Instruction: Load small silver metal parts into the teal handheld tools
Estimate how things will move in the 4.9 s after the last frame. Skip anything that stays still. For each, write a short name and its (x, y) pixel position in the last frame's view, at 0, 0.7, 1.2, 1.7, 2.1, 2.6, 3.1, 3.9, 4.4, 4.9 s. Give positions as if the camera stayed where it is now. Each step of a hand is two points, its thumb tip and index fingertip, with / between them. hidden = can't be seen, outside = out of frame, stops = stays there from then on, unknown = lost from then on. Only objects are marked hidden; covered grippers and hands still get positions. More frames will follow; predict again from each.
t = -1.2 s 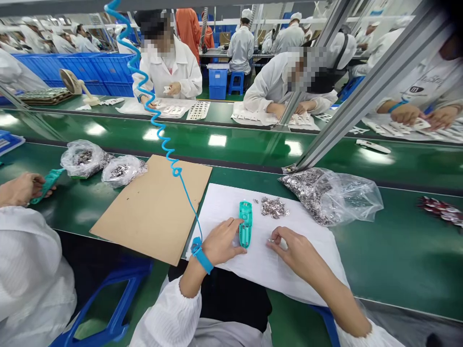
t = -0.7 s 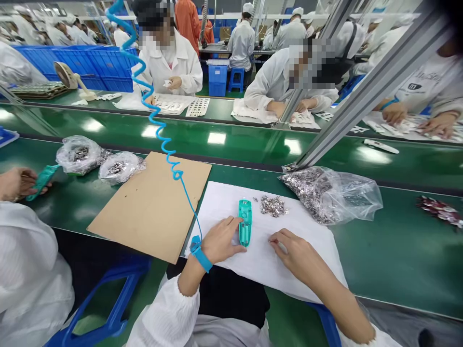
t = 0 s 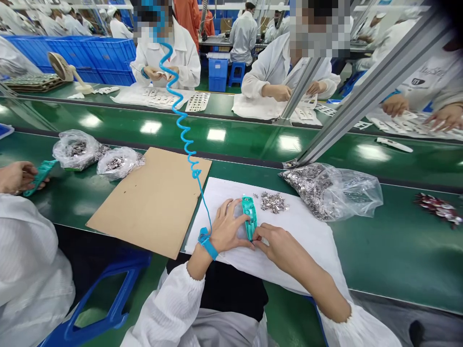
teal plastic tool housing: (250, 218) (257, 227) (257, 228) (258, 228) (258, 228) (255, 227) (257, 233) stops
thin wooden stick: hidden (271, 219) (266, 223) (271, 221) (266, 224) (257, 228) (288, 235) (284, 237) (279, 236) (281, 242)
left hand: (257, 251)/(250, 221) (261, 252)/(259, 228) (261, 248)/(259, 231) (259, 241)/(260, 230) (258, 238)/(259, 232) (257, 238)/(257, 232) (259, 243)/(252, 235) (258, 242)/(257, 232) (258, 243)/(254, 235) (260, 243)/(255, 235)
right hand: (259, 241)/(256, 245) (277, 199)/(275, 200) (270, 206)/(268, 205) (276, 203)/(276, 205) (268, 207)/(268, 208) (259, 215)/(257, 219) (297, 221)/(296, 218) (289, 224)/(289, 221) (282, 221)/(278, 223) (286, 228)/(284, 228)

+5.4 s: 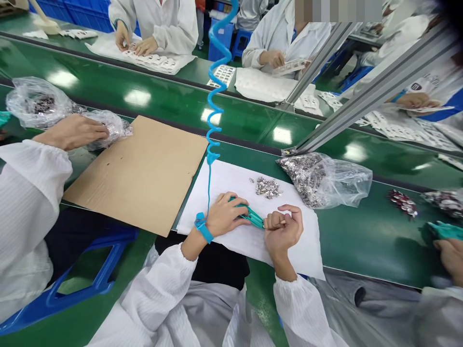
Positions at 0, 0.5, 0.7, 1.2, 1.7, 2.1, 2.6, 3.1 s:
teal plastic tool housing: (248, 214) (249, 216) (247, 215) (249, 221) (249, 222) (261, 227) (286, 215) (347, 245)
thin wooden stick: (275, 225) (273, 228) hidden hidden hidden hidden (300, 262) hidden
left hand: (252, 225)/(247, 217) (251, 226)/(245, 218) (249, 226)/(244, 218) (259, 236)/(247, 209) (250, 247)/(234, 203) (253, 237)/(239, 210) (249, 225)/(242, 210) (237, 212)/(239, 210)
right hand: (282, 214)/(281, 213) (279, 218)/(275, 218) (269, 217)/(261, 220) (262, 226)/(255, 219) (261, 235)/(255, 226) (272, 239)/(264, 225) (297, 225)/(277, 226) (350, 259)/(348, 258)

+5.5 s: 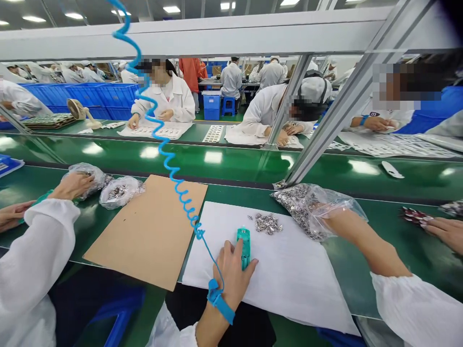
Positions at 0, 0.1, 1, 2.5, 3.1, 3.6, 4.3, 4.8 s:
teal plastic tool housing: (244, 249) (243, 249) (245, 251) (249, 249) (249, 249) (248, 250) (250, 249) (255, 254)
left hand: (251, 259)/(241, 240) (251, 261)/(241, 240) (244, 259)/(245, 241) (256, 288)/(258, 241) (256, 290)/(257, 242) (257, 291)/(256, 243) (256, 287)/(257, 239) (257, 270)/(258, 252)

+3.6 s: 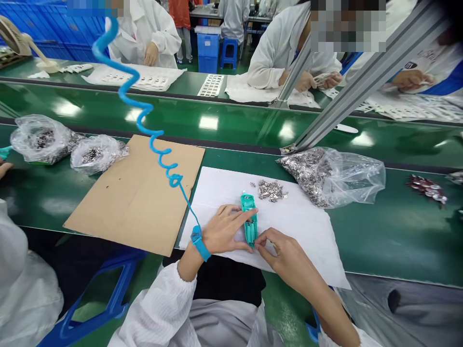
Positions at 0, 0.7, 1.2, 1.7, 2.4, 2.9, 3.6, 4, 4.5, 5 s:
thin wooden stick: hidden (272, 215) (276, 219) (269, 218) (268, 220) (271, 221) (266, 220) (262, 223) (275, 221) (270, 220)
left hand: (257, 257)/(258, 211) (255, 252)/(260, 207) (258, 237)/(259, 221) (254, 230)/(256, 224) (256, 231)/(255, 226) (256, 232)/(256, 225) (258, 231)/(255, 227) (257, 233)/(254, 227) (258, 233)/(259, 225) (259, 233)/(259, 226)
right hand: (259, 244)/(257, 248) (277, 199)/(275, 191) (282, 202)/(280, 195) (275, 202)/(272, 196) (273, 204)/(271, 201) (280, 209)/(281, 206) (273, 208)/(274, 206) (268, 213)/(271, 215) (282, 206)/(286, 209) (283, 199)/(275, 204)

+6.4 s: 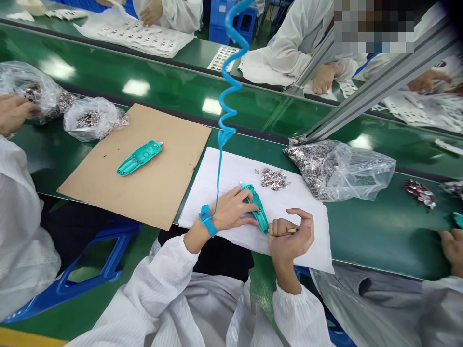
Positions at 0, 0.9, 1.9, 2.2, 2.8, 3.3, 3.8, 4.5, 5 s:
teal plastic tool housing: (256, 207) (255, 208) (255, 207) (260, 206) (318, 222) (363, 234) stops
teal plastic tool housing: (140, 158) (140, 158) (140, 158) (140, 158) (140, 158) (136, 156) (199, 183) (244, 200) (245, 201)
left hand: (259, 226)/(258, 211) (259, 227)/(257, 212) (254, 220)/(256, 203) (256, 226)/(265, 203) (184, 163)/(182, 149) (139, 163)/(131, 153) (202, 189)/(196, 181) (245, 227)/(247, 195) (246, 236)/(244, 204)
right hand: (308, 217)/(290, 216) (308, 217)/(291, 219) (255, 217)/(262, 210) (257, 214)/(261, 210) unknown

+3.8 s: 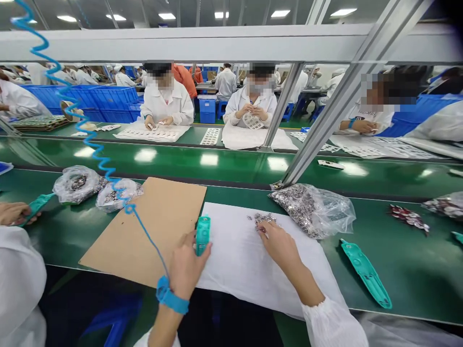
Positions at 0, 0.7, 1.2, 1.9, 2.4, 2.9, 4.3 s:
teal plastic tool housing: (203, 236) (244, 248) (246, 249) (247, 251) (247, 250) (247, 250) (249, 258)
left hand: (206, 241)/(200, 234) (249, 277)/(245, 243) (253, 289)/(245, 252) (255, 291)/(246, 253) (254, 287)/(246, 252) (255, 286)/(246, 252) (251, 269)/(250, 261)
right hand: (263, 231)/(259, 231) (273, 246)/(265, 242) (253, 269)/(248, 275) (256, 275)/(251, 275) (255, 274)/(254, 279) (256, 274)/(255, 279) (255, 225)/(264, 247)

